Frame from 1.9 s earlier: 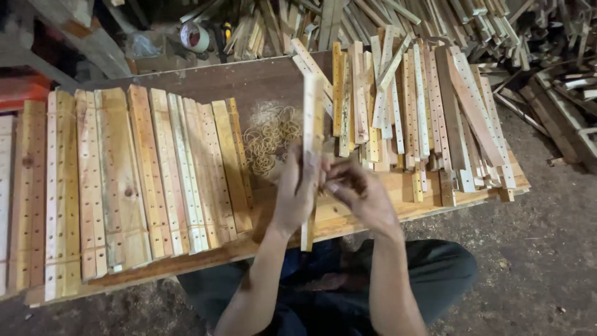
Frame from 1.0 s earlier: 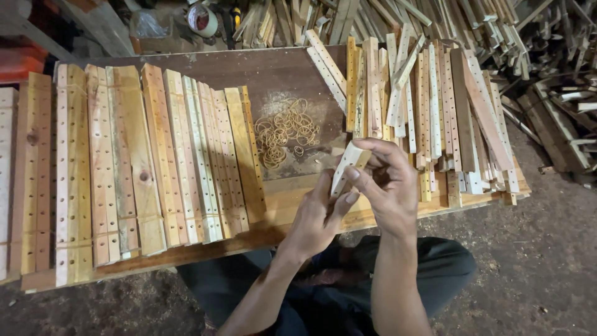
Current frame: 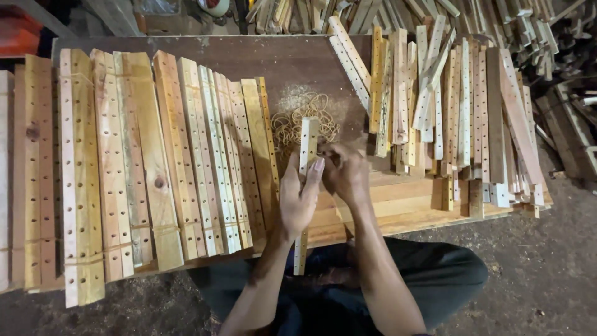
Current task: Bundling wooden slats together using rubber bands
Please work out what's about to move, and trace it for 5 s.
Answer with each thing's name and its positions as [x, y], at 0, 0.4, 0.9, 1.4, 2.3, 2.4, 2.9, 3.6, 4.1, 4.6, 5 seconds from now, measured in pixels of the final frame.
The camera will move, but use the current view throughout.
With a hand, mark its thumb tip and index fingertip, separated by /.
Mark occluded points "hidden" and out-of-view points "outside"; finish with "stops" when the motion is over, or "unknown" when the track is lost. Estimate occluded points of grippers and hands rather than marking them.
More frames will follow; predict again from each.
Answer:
white and tan pair of drilled slats: [305, 191] [307, 188] [332, 193] [369, 193] [363, 182] [369, 190] [381, 190] [332, 196] [370, 232] [338, 224] [313, 213]
tan rubber band: [322, 154] [330, 158] [378, 179] [407, 175] [418, 190] [410, 198] [384, 187] [276, 205] [320, 299] [319, 291] [311, 279]
left hand: [319, 161]/[302, 150] [337, 171]/[324, 149] [350, 197]/[355, 190] [380, 218]/[374, 198] [374, 198]/[361, 165] [376, 203]/[369, 179] [382, 209]/[375, 190] [274, 246]/[316, 200] [388, 232]/[394, 192] [345, 189]/[353, 190] [316, 170]/[323, 170]
right hand: [321, 158]/[319, 148] [334, 161]/[333, 154] [397, 174]/[384, 175] [394, 183]/[409, 147] [422, 190]/[436, 144] [419, 183]/[418, 147] [403, 190]/[407, 149] [414, 181]/[418, 166] [411, 177]/[423, 148] [348, 172]/[355, 148] [329, 155]/[325, 144]

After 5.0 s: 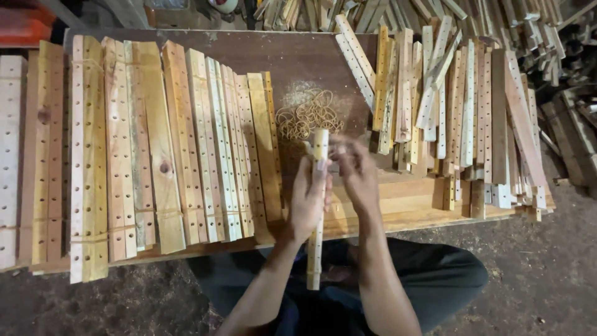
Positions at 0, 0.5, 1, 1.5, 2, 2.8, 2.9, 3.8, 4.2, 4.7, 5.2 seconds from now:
white and tan pair of drilled slats: [317, 207] [307, 207] [327, 197] [325, 214] [345, 194] [372, 197] [368, 189] [284, 167] [177, 144] [133, 140] [133, 140]
tan rubber band: [313, 273] [306, 271] [308, 278] [309, 287] hidden hidden hidden [245, 98] [92, 78] hidden hidden
tan rubber band: hidden hidden [352, 143] [356, 183] [390, 173] [377, 199] [372, 191] [295, 273] hidden hidden hidden
left hand: [321, 166]/[328, 166] [309, 160]/[313, 163] [349, 183]/[335, 168] [337, 179]/[345, 168] [359, 189]/[352, 162] [387, 212]/[372, 179] [380, 205]/[365, 176] [274, 228]/[232, 173] [217, 273]/[173, 235] [137, 265]/[109, 235] [209, 263]/[181, 233]
right hand: [334, 152]/[330, 141] [312, 155]/[306, 152] [361, 141]/[351, 144] [364, 191]/[365, 202] [403, 178]/[412, 145] [393, 188]/[394, 161] [394, 186]/[393, 155] [294, 198]/[290, 170] [161, 170]/[163, 124] [116, 167]/[118, 134] [169, 171]/[162, 146]

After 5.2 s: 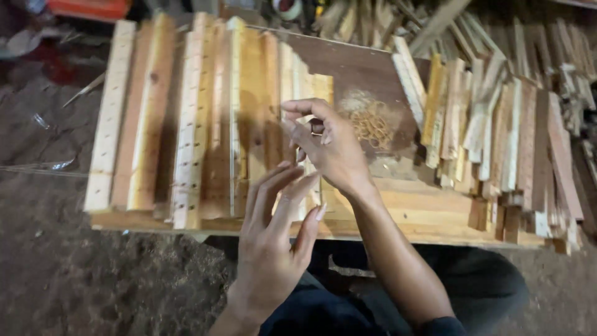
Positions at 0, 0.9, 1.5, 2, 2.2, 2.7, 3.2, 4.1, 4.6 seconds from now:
yellow and cream pair of drilled slats: [436, 107] [436, 107] [437, 102] [458, 102] [481, 112] [474, 114] [460, 102] [471, 101] [463, 101]
left hand: [325, 209]/[317, 175] [460, 133]/[466, 126] [457, 122]/[446, 139] [470, 135]/[467, 107] [480, 147]/[488, 126] [446, 128]/[423, 127] [468, 152]/[461, 133] [470, 168]/[470, 142] [471, 163]/[465, 141]
right hand: [286, 131]/[284, 109] [457, 143]/[453, 139] [457, 152]/[455, 145] [486, 143]/[479, 132] [498, 133]/[509, 117] [491, 139]/[503, 123] [480, 139]/[495, 124] [480, 142]/[499, 125] [473, 146]/[491, 128]

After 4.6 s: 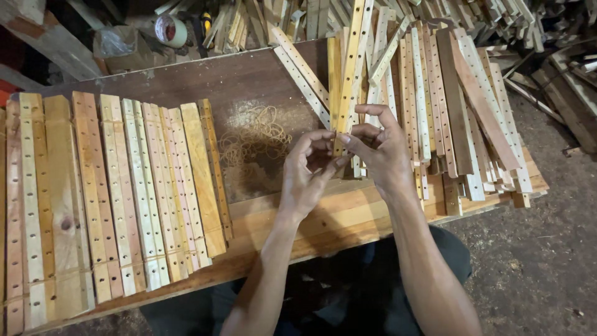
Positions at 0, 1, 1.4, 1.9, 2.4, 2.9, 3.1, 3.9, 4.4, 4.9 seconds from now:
yellow and cream pair of drilled slats: [353, 75] [341, 84] [271, 125] [306, 212] [307, 215] [292, 234] [280, 237] [277, 236] [270, 238] [280, 235]
tan rubber band: hidden hidden hidden hidden hidden hidden hidden hidden [279, 161] [297, 168]
left hand: [348, 158]/[335, 135] [342, 160]/[327, 137] [256, 84]/[264, 74] [315, 184]/[325, 163] [314, 195]/[316, 183] [304, 197]/[308, 190] [283, 192]/[292, 189] [308, 212]/[301, 205] [289, 203]/[272, 184] [309, 205]/[303, 192]
right hand: [345, 137]/[360, 109] [339, 141]/[352, 112] [297, 196]/[296, 159] [334, 160]/[335, 126] [314, 171]/[315, 151] [317, 158]/[310, 148] [303, 159]/[299, 150] [262, 175]/[269, 172] [294, 169]/[289, 159] [307, 170]/[306, 163]

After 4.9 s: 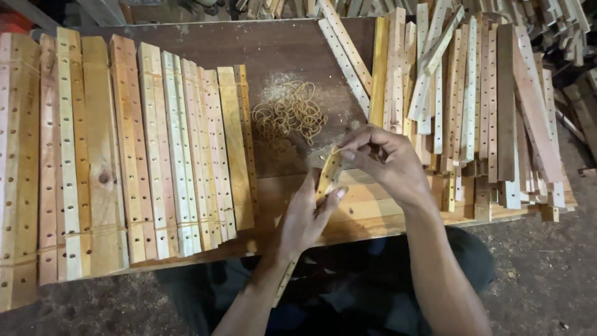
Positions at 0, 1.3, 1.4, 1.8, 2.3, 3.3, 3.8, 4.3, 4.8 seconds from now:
yellow and cream pair of drilled slats: [310, 219] [355, 184] [360, 184] [347, 178] [260, 179] [326, 220] [298, 221] [286, 214] [303, 215]
tan rubber band: [336, 154] [360, 157] [363, 176] [351, 169] [202, 173] [310, 286] [298, 285] [287, 285] [293, 280]
left hand: [345, 194]/[335, 179] [366, 196]/[351, 168] [373, 199]/[350, 154] [365, 188]/[343, 150] [240, 171]/[233, 156] [348, 194]/[339, 176] [316, 185]/[315, 175] [297, 176]/[276, 157] [325, 192]/[318, 172]
right hand: [346, 157]/[346, 150] [350, 166]/[358, 148] [355, 166]/[359, 145] [378, 169]/[373, 123] [355, 197]/[341, 175] [335, 162]/[343, 142] [326, 139]/[315, 134] [301, 151]/[298, 149] [333, 145]/[332, 145]

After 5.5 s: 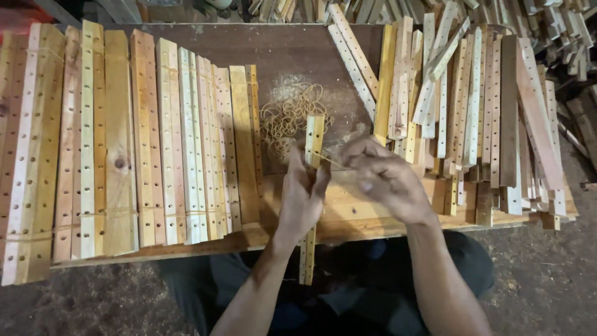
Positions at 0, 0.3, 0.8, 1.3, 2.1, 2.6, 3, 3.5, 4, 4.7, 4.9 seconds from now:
yellow and cream pair of drilled slats: [311, 196] [322, 181] [361, 177] [338, 192] [268, 187] [146, 149] [76, 134] [78, 136] [78, 136] hidden hidden
tan rubber band: [328, 160] [383, 150] [366, 162] [350, 168] [237, 139] hidden hidden hidden hidden hidden hidden
left hand: [324, 170]/[316, 145] [340, 171]/[329, 152] [370, 198]/[359, 170] [360, 187]/[343, 147] [233, 159]/[241, 146] [175, 283]/[114, 230] [56, 273]/[8, 251] [78, 271]/[27, 251] [314, 229]/[311, 200] [403, 123]/[413, 137] [399, 122]/[400, 122]
right hand: [357, 181]/[356, 188] [382, 151]/[389, 113] [361, 162]/[366, 141] [353, 171]/[347, 159] [279, 220]/[277, 196] [136, 170]/[140, 122] [28, 167]/[37, 129] [61, 172]/[52, 149] [304, 151]/[304, 133] [438, 147]/[430, 138] [439, 143]/[427, 132]

